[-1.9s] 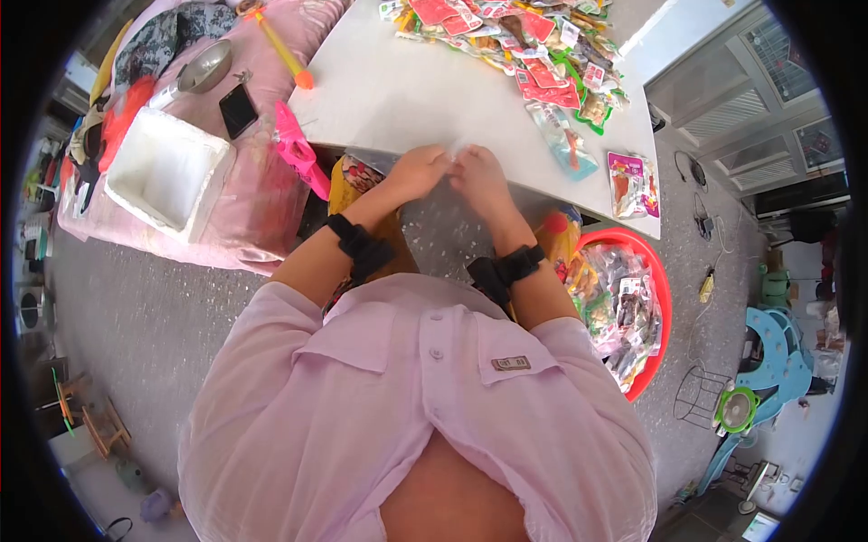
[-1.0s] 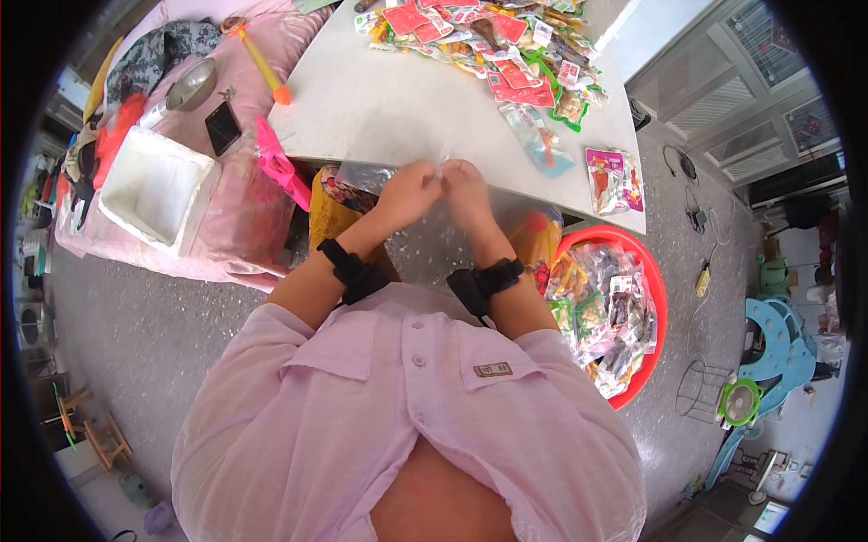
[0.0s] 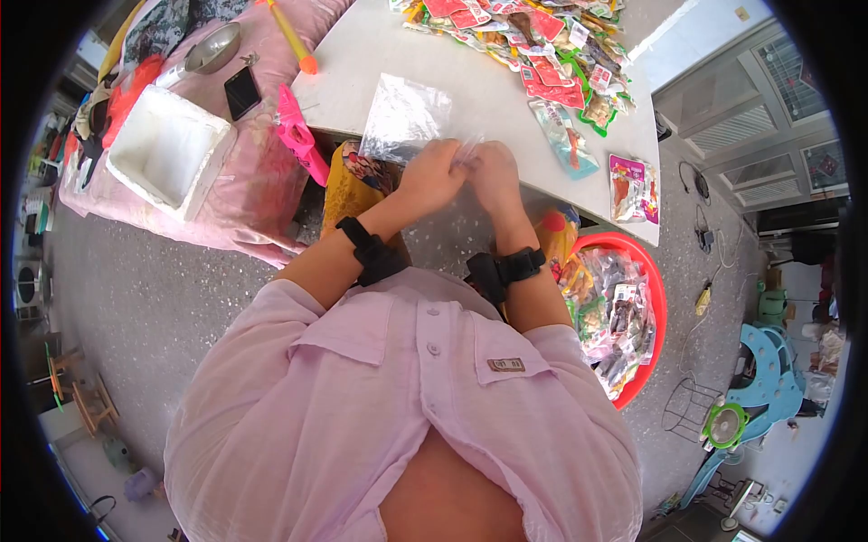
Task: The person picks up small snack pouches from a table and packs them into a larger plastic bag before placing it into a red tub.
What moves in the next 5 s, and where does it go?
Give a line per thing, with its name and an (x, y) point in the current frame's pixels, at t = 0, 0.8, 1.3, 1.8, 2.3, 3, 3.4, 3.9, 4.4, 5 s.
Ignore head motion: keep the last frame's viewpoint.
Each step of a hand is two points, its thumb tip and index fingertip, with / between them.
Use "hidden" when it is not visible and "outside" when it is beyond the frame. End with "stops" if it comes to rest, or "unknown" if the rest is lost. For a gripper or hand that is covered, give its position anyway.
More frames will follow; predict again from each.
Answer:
clear plastic bag: (411, 122) (377, 58) (392, 79) (383, 83) (401, 98) (418, 98) (414, 94) (404, 89) (402, 88) (406, 94)
red snack pouch: (552, 91) (552, 91) (552, 91) (544, 63) (528, 117) (487, 118) (461, 104) (426, 86) stops
red snack pouch: (544, 70) (544, 70) (544, 70) (544, 70) (544, 70) (544, 70) (544, 70) (544, 70) (553, 63) (561, 86)
left hand: (456, 163)/(454, 149) (401, 80)/(398, 76) (428, 111)/(424, 111) (428, 110)/(423, 110) (453, 116)/(448, 118) (472, 124)/(466, 124) (468, 124)/(464, 122) (455, 130)/(452, 129) stops
right hand: (476, 149)/(473, 150) (549, 162)/(545, 163) (552, 88)/(564, 83) (544, 74)/(548, 73) (569, 123)/(568, 126) (513, 133)/(514, 138) (487, 125)/(487, 130) (534, 95)/(539, 88) (565, 75)/(567, 71) (592, 103)/(588, 99)

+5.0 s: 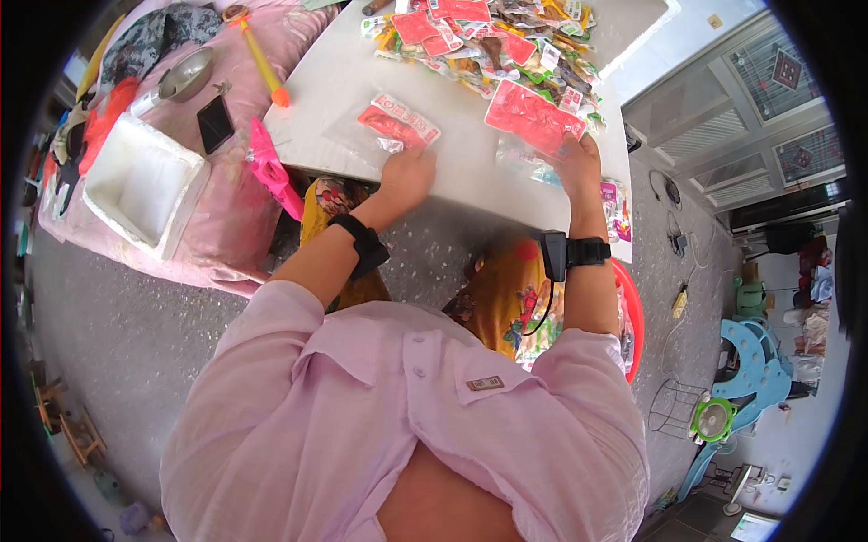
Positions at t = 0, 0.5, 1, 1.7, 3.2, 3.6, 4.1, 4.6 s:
red snack pouch: (399, 122) (396, 123) (397, 124) (382, 118) (394, 121) stops
red snack pouch: (534, 118) (472, 183) (478, 178) (403, 158) (377, 141) stops
red snack pouch: (414, 27) (414, 27) (414, 27) (414, 27) (414, 27) (414, 27) (431, 34) (436, 102)
left hand: (429, 165)/(424, 165) (423, 154)/(422, 154) (427, 150)/(426, 150) (439, 163)/(433, 157) (443, 135)/(437, 134) (419, 43)/(413, 36) (412, 25)/(409, 23) (399, 85)/(403, 86)
right hand: (565, 133)/(561, 129) (508, 200)/(504, 189) (512, 196)/(513, 183) (452, 197)/(443, 177) (486, 180)/(487, 168) (477, 180)/(481, 168) (475, 180)/(479, 171) (508, 158)/(504, 156)

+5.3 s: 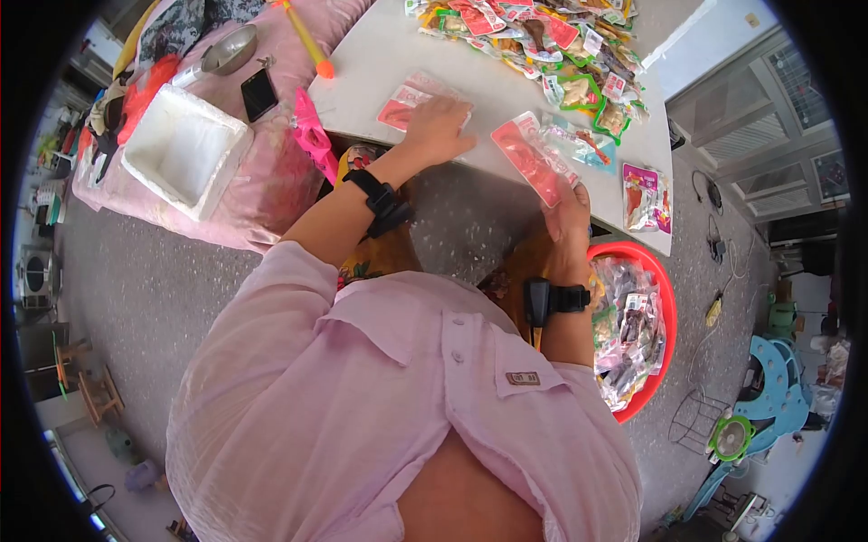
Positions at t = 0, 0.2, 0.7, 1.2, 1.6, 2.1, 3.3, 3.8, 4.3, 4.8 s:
clear plastic bag: (423, 110) (425, 112) (431, 114) (431, 111) (430, 113) (427, 109) (467, 118) (485, 223) (589, 280) (631, 379)
red snack pouch: (534, 159) (527, 158) (533, 157) (519, 160) (504, 146) (466, 116) hidden hidden hidden hidden
left hand: (469, 134)/(465, 109) (464, 148)/(459, 118) (474, 157)/(464, 129) (466, 143)/(463, 137) (470, 145)/(467, 136) (472, 149)/(472, 139) (459, 106)/(466, 101) (497, 179)/(502, 187) (507, 214)/(511, 216) (430, 226)/(429, 228)
right hand: (561, 177)/(559, 169) (556, 173)/(551, 168) (559, 170)/(556, 168) (551, 166)/(547, 166) (534, 151)/(529, 147) (486, 138)/(483, 133) (552, 159)/(569, 135) (527, 236)/(534, 227) (617, 296)/(615, 293) (644, 381)/(641, 384)

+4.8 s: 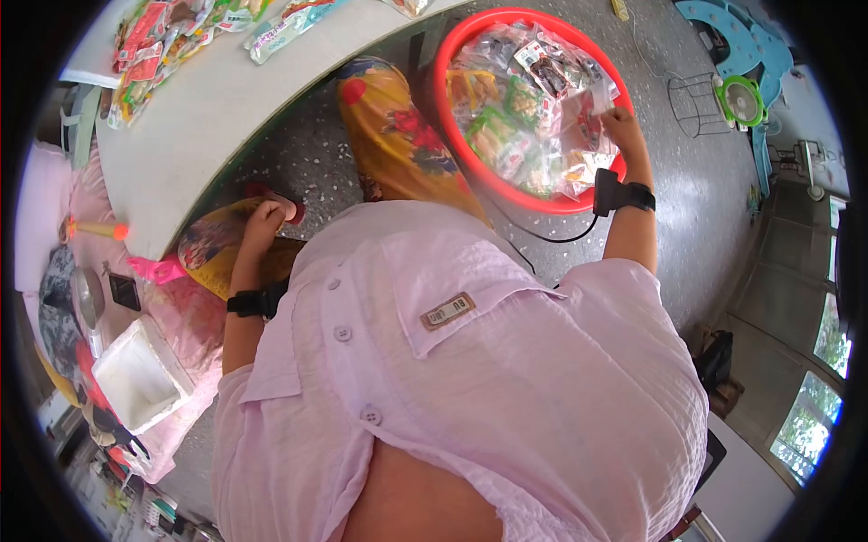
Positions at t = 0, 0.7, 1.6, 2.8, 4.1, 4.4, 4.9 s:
clear plastic bag: (586, 125) (568, 162) hidden hidden hidden hidden hidden
clear plastic bag: hidden hidden hidden (109, 344) (163, 183) (128, 186) (136, 189)
left hand: (281, 211)/(284, 212) (282, 216)/(283, 216) (146, 304)/(138, 304) (121, 343)/(124, 339) (205, 171)/(196, 159) (158, 177)/(153, 169) (169, 176)/(167, 175)
right hand: (602, 116)/(602, 119) (555, 179)/(556, 179) (352, 88)/(352, 78) (332, 87)/(330, 81) (215, 155)/(216, 150) (259, 102)/(258, 96) outside

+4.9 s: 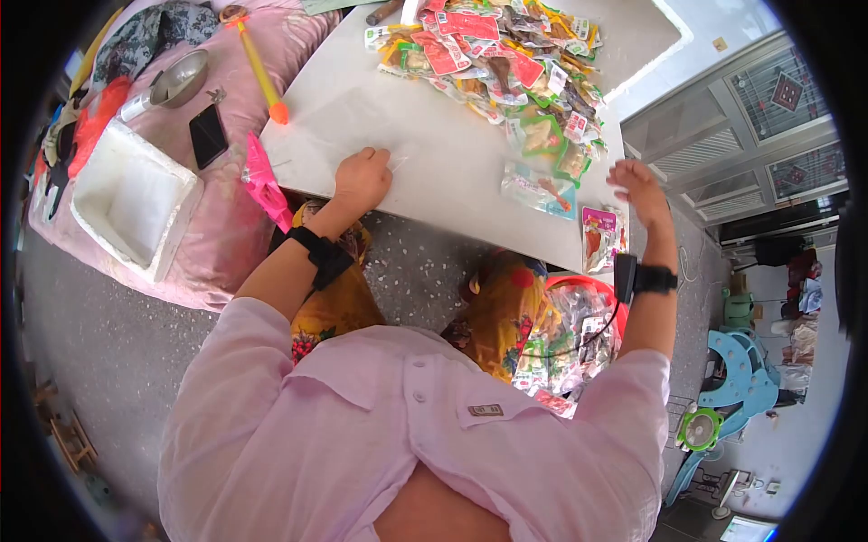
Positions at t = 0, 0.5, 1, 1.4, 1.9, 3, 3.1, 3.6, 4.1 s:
brown drumstick snack pouch: (499, 70) (499, 68) (480, 76) (472, 102) (473, 126) stops
pile of assorted snack pouches: (510, 68) (506, 53) (500, 56) (505, 68) (507, 85) (496, 89) (497, 86) (500, 85) (493, 75)
right hand: (617, 168)/(614, 164) (497, 63)/(512, 62) (480, 85)/(492, 65) (474, 118)/(473, 90) (488, 123)/(499, 98) (538, 98)/(557, 89) (536, 101)/(553, 92) (516, 131)/(532, 118) (492, 83)/(505, 74)

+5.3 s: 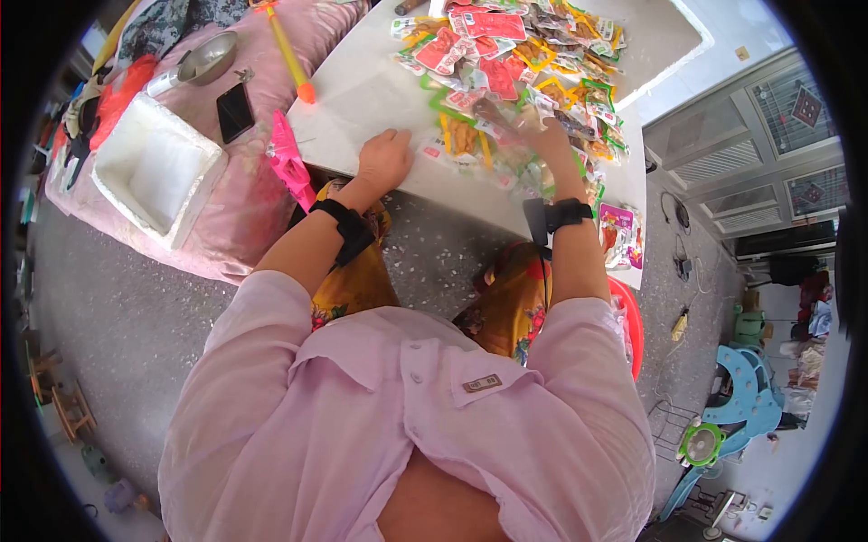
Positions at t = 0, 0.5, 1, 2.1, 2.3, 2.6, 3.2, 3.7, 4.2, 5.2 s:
clear plastic bag: (361, 112) (360, 112) (361, 132) (380, 154) (382, 150) (386, 144) (381, 139) (384, 137) (383, 139) (390, 153)
brown drumstick snack pouch: (491, 114) (504, 127) (462, 183) (415, 164) (411, 148) (399, 135) (385, 130) (386, 130) (385, 131) (390, 143)
brown drumstick snack pouch: hidden hidden (575, 138) (575, 138) (575, 138) (575, 138) (573, 132) (576, 131) (573, 129) (482, 229)
pile of assorted snack pouches: (522, 79) (528, 101) stops
left hand: (405, 148)/(403, 143) (400, 151)/(401, 144) (404, 157)/(402, 156) (425, 193)/(422, 191) (429, 187)/(425, 186) (427, 189)/(425, 186) (422, 177)/(421, 175) (423, 176)/(422, 174) (422, 176)/(423, 172) (475, 226)/(480, 208)
right hand: (523, 130)/(542, 123) (530, 148)/(531, 151) (503, 201)/(504, 202) (442, 196)/(443, 191) (436, 182)/(436, 176) (430, 176)/(429, 171) (576, 155)/(581, 148) (586, 165)/(590, 165) (577, 157)/(583, 158) (515, 177)/(513, 167)

